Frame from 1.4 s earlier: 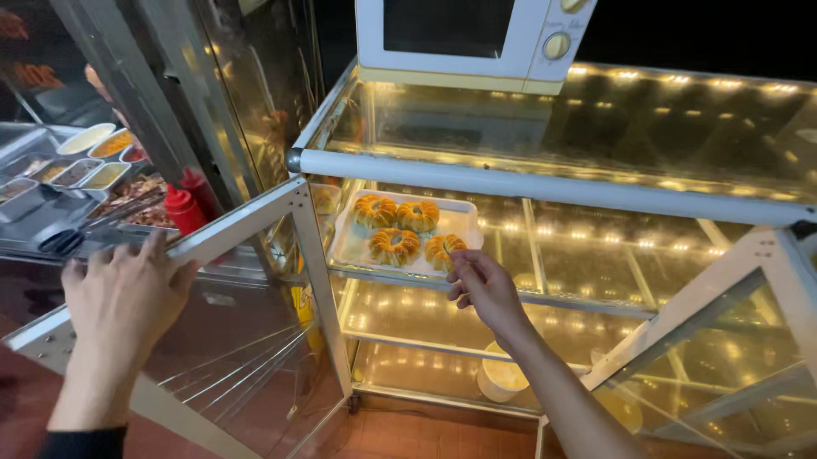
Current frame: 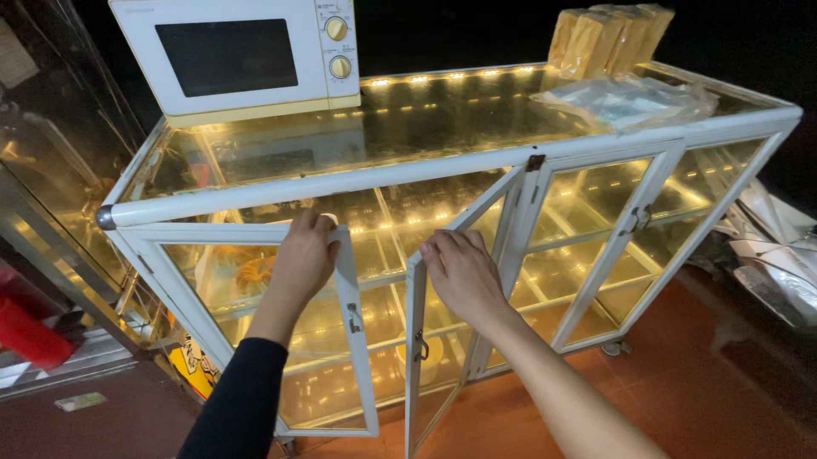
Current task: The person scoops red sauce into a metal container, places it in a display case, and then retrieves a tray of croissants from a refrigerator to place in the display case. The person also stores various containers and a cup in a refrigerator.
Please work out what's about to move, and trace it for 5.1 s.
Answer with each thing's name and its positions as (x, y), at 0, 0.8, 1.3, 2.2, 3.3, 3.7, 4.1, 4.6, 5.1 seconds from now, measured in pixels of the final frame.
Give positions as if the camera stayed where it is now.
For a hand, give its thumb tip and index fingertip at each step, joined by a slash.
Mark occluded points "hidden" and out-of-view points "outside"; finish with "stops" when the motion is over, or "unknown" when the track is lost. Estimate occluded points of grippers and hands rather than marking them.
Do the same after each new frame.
white-framed glass cabinet door: (266, 331) (251, 256) (250, 283) hidden hidden hidden hidden hidden hidden
white-framed glass cabinet door: (453, 325) (405, 250) (407, 252) hidden hidden hidden hidden hidden hidden
left hand: (358, 224)/(347, 203) (330, 178)/(323, 142) (304, 269)/(292, 232) unknown
right hand: (427, 245)/(433, 244) (356, 199)/(366, 162) (290, 240)/(279, 242) unknown

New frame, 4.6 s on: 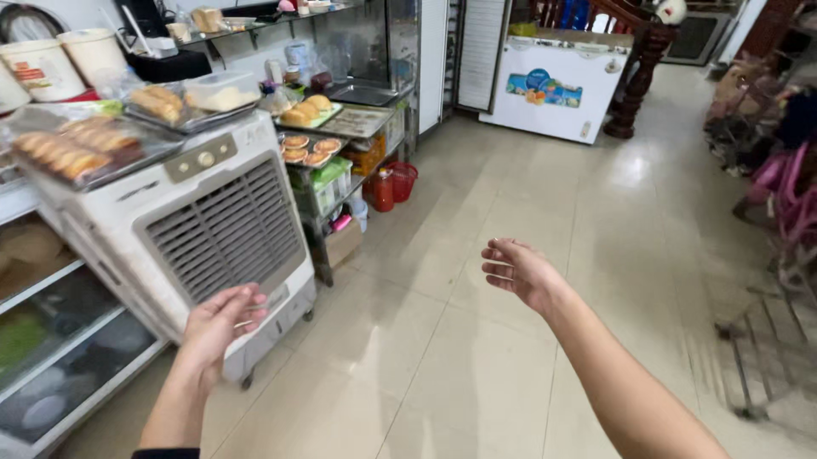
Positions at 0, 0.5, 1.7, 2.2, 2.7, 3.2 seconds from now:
clear plastic container of shredded yellow food: (221, 92) (221, 92) (196, 89) (244, 79) (260, 83) (354, 78)
plastic-wrapped metal tray of small round cakes: (186, 112) (186, 112) (186, 112) (179, 102) (159, 96) (229, 45)
left hand: (247, 289)/(258, 287) (300, 136)/(302, 135) (203, 105)/(204, 112) (223, 90)/(230, 102) (193, 78)/(185, 84) (264, 60)/(251, 53)
right hand: (494, 242)/(490, 250) (423, 115)/(418, 123) (228, 67)/(220, 79) (274, 64)/(270, 73) (290, 68)/(284, 79) (375, 73)/(373, 75)

